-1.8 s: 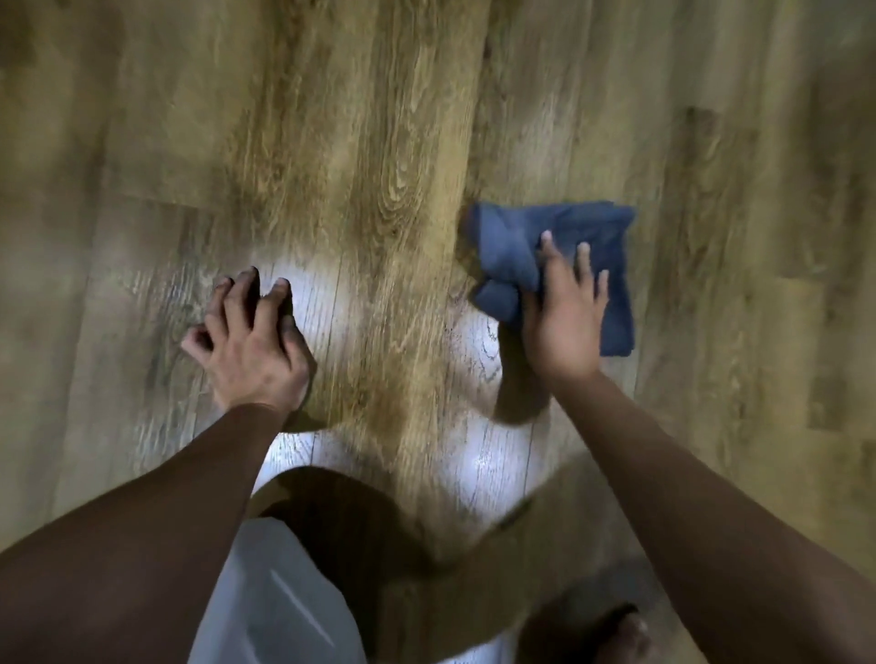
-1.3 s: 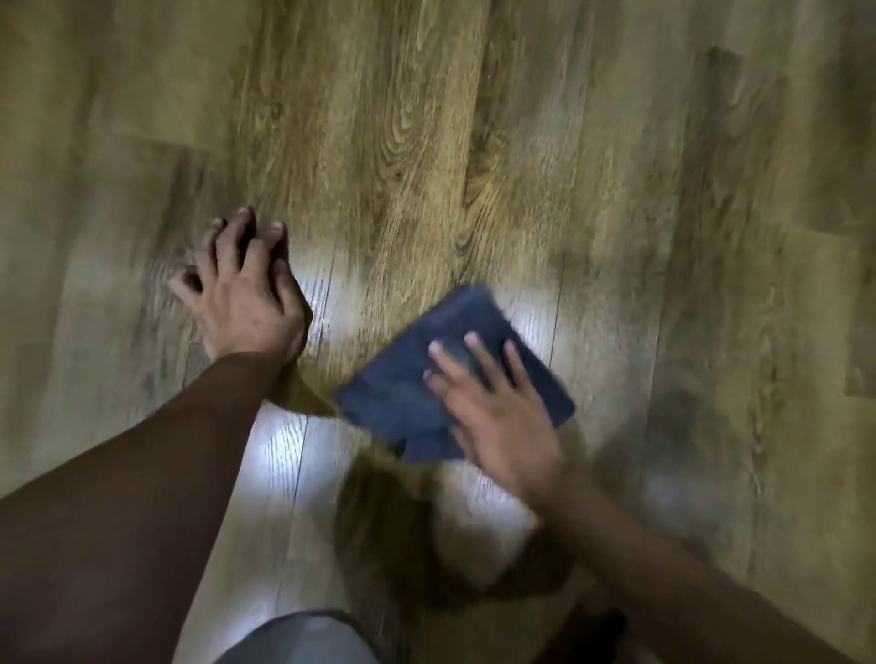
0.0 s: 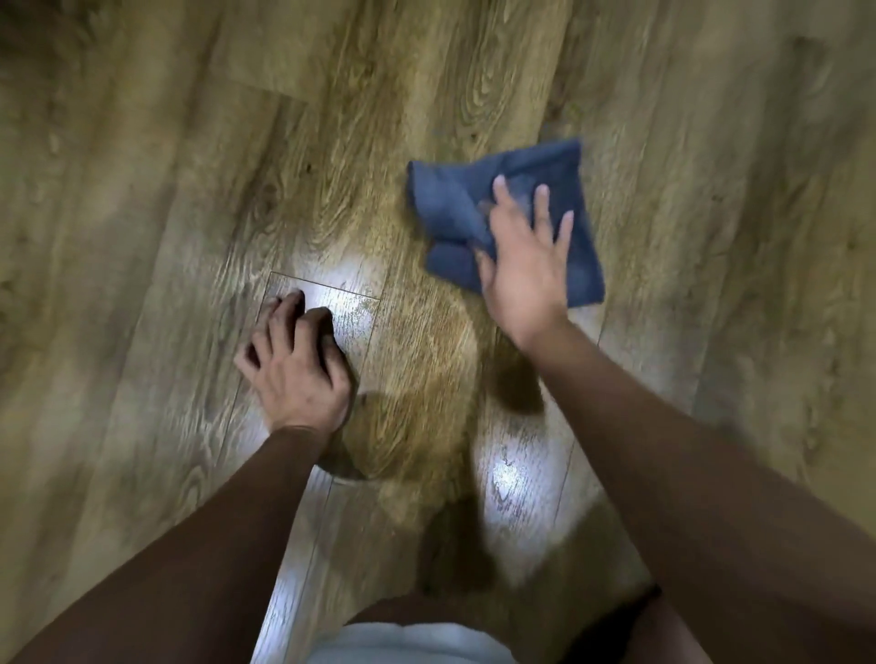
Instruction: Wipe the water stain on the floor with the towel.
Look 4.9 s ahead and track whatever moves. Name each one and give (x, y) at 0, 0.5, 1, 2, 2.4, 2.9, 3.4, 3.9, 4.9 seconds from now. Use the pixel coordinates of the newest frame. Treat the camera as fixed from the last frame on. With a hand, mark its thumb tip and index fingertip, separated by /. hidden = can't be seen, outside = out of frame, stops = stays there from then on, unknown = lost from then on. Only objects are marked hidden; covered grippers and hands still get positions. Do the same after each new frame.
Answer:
blue folded towel: (509, 223) (522, 374) (526, 379) (592, 524) (843, 446) (721, 556) (623, 572) (670, 600) (708, 527)
left hand: (330, 345)/(321, 315) (331, 344)/(319, 318) (331, 346)/(324, 316) (549, 389)/(550, 361) (552, 385)/(545, 359) (553, 384)/(551, 354) (575, 411)/(591, 377) (731, 486)/(689, 533) (565, 418)/(507, 320)
right hand: (480, 245)/(485, 206) (524, 415)/(507, 370) (503, 415)/(510, 369) (600, 567)/(582, 523) (802, 435)/(851, 408) (720, 600)/(719, 552) (575, 611)/(602, 567) (677, 584)/(667, 575) (702, 512)/(784, 474)

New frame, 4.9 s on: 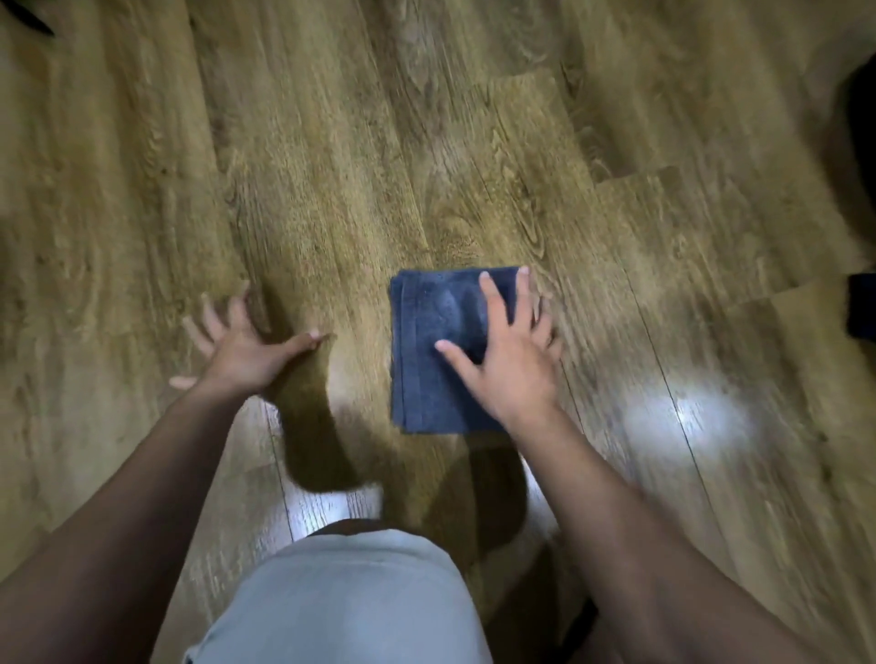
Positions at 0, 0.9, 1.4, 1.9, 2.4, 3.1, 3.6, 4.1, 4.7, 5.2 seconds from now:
blue folded towel: (458, 350) (459, 363) (450, 359) (318, 493) (475, 324) (297, 447) (410, 269) (317, 456) (298, 481) (201, 375)
left hand: (321, 333)/(251, 287) (278, 374)/(184, 335) (222, 376)/(143, 359) (55, 459)/(63, 395) (173, 406)/(110, 405) (156, 406)/(100, 411) (167, 373)/(146, 393) (168, 374)/(147, 391) (70, 417)/(46, 414) (42, 382)/(11, 367)
right hand: (440, 340)/(489, 280) (489, 341)/(537, 328) (376, 356)/(420, 301) (284, 574)/(252, 516) (431, 341)/(436, 285) (244, 506)/(231, 448) (366, 277)/(371, 229) (275, 531)/(257, 479) (278, 557)/(240, 509) (171, 424)/(141, 390)

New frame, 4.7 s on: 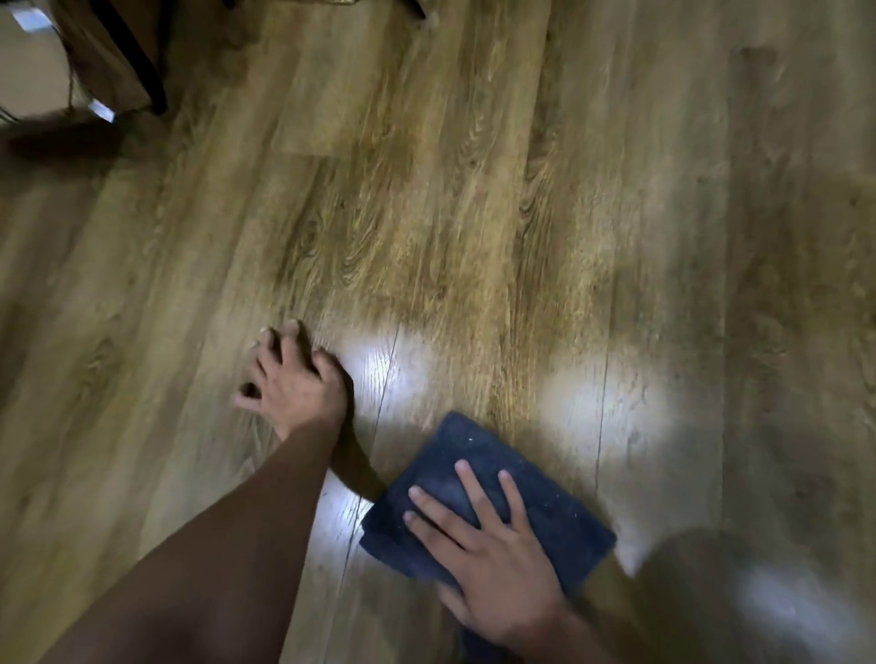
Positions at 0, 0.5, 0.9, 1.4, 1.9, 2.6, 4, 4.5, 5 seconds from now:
blue folded towel: (486, 520) (438, 367) (401, 272) (372, 194) (445, 394) (467, 344) (481, 169) (528, 99) (668, 137)
left hand: (315, 354)/(291, 339) (303, 311)/(283, 286) (303, 309)/(284, 277) (304, 310)/(285, 278) (303, 312)/(287, 278) (306, 299)/(286, 289) (416, 216)/(398, 197) (419, 213)/(404, 195) (420, 210)/(407, 189)
right hand: (445, 594)/(421, 518) (395, 403)/(380, 356) (359, 303)/(346, 261) (325, 220)/(317, 184) (409, 441)/(388, 389) (436, 390)/(414, 342) (452, 202)/(428, 163) (496, 119)/(489, 66) (626, 155)/(632, 110)

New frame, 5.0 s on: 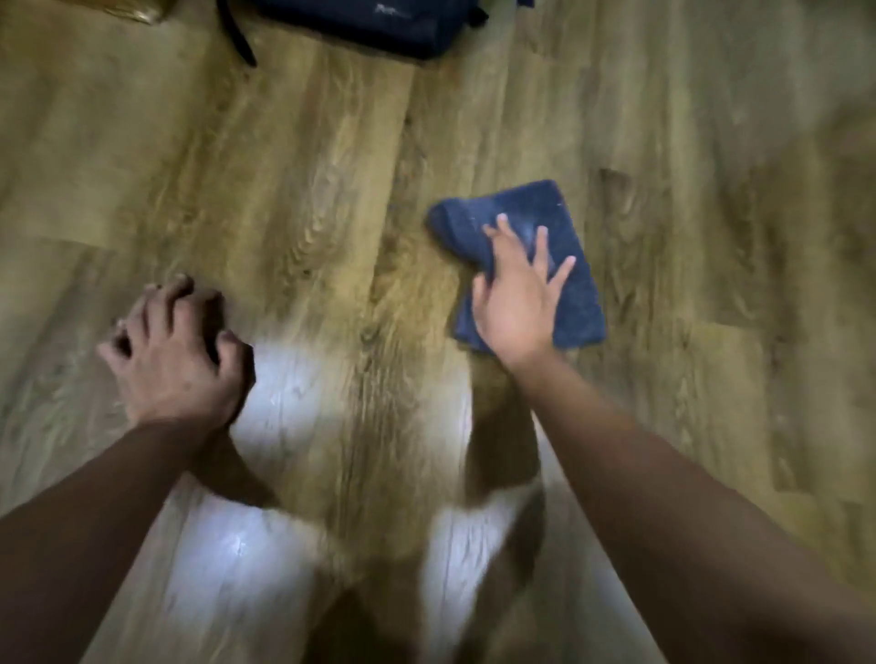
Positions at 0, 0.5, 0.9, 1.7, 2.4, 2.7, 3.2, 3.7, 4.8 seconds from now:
blue folded towel: (523, 264) (515, 515) (693, 525) (645, 328) outside (674, 506) outside outside outside
left hand: (226, 335)/(212, 301) (517, 417)/(511, 392) (605, 447)/(558, 342) (616, 492)/(560, 342) (628, 503)/(579, 351) (650, 458)/(588, 404) (683, 555)/(592, 409) outside/(726, 547) outside/(723, 555)
right hand: (481, 277)/(488, 227) (449, 542)/(431, 482) (667, 548)/(663, 486) (619, 348)/(612, 302) outside (623, 516)/(629, 463) outside outside outside

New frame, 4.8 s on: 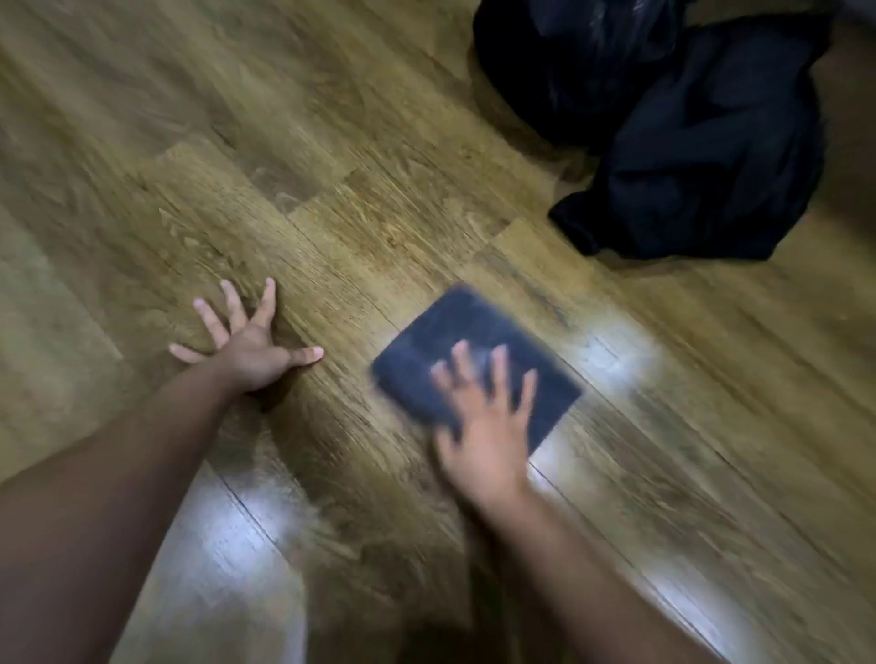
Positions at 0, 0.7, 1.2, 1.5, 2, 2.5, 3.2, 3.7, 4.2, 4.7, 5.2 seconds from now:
blue folded towel: (474, 375) (635, 334) outside (482, 419) (304, 622) (273, 604) outside (154, 555) outside outside outside
left hand: (327, 355)/(276, 285) (398, 398)/(398, 378) (416, 457)/(411, 425) (215, 641)/(218, 573) (129, 616)/(155, 578) outside outside outside outside outside outside
right hand: (435, 428)/(435, 366) (607, 362)/(612, 321) outside (481, 471)/(458, 418) outside/(255, 625) (308, 646)/(248, 606) outside (171, 604)/(139, 553) outside outside outside

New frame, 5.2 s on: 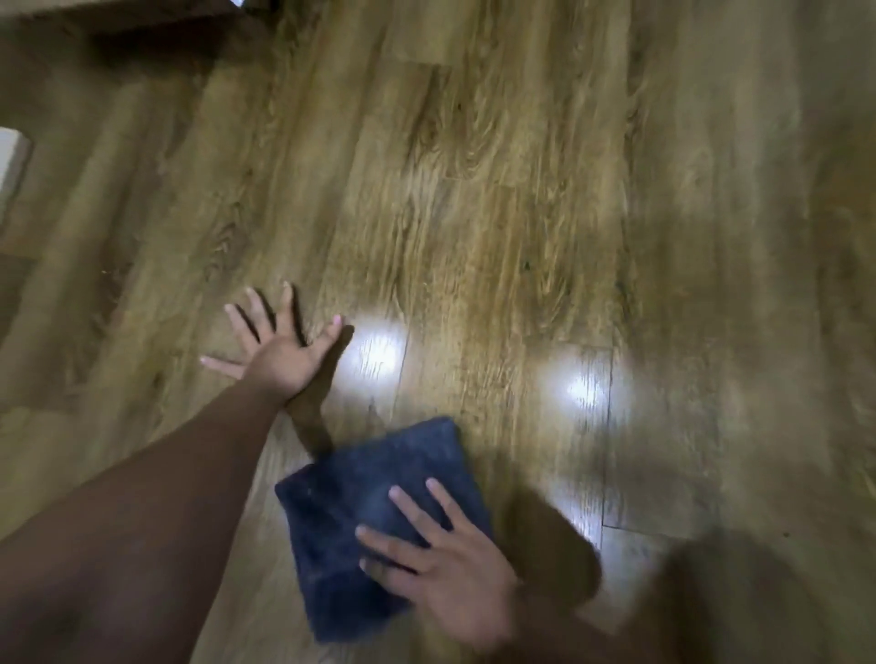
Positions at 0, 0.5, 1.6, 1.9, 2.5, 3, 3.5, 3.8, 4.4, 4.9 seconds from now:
blue folded towel: (383, 524) (404, 260) (379, 192) (393, 355) (369, 211) (379, 345) (360, 399) (297, 223) (349, 430) (307, 175)
left hand: (342, 315)/(289, 287) (308, 317)/(289, 282) (305, 294)/(291, 280) (305, 292)/(290, 282) (302, 290)/(289, 282) (299, 289)/(288, 281) (232, 281)/(221, 280) (224, 284)/(220, 287) (222, 283)/(216, 287) (228, 276)/(220, 284)
right hand: (401, 571)/(370, 554) (433, 288)/(397, 260) (382, 223)/(362, 200) (419, 422)/(385, 382) (390, 238)/(363, 212) (394, 413)/(368, 374) (404, 429)/(368, 420) (323, 252)/(296, 234) (387, 477)/(355, 460) (320, 207)/(304, 186)

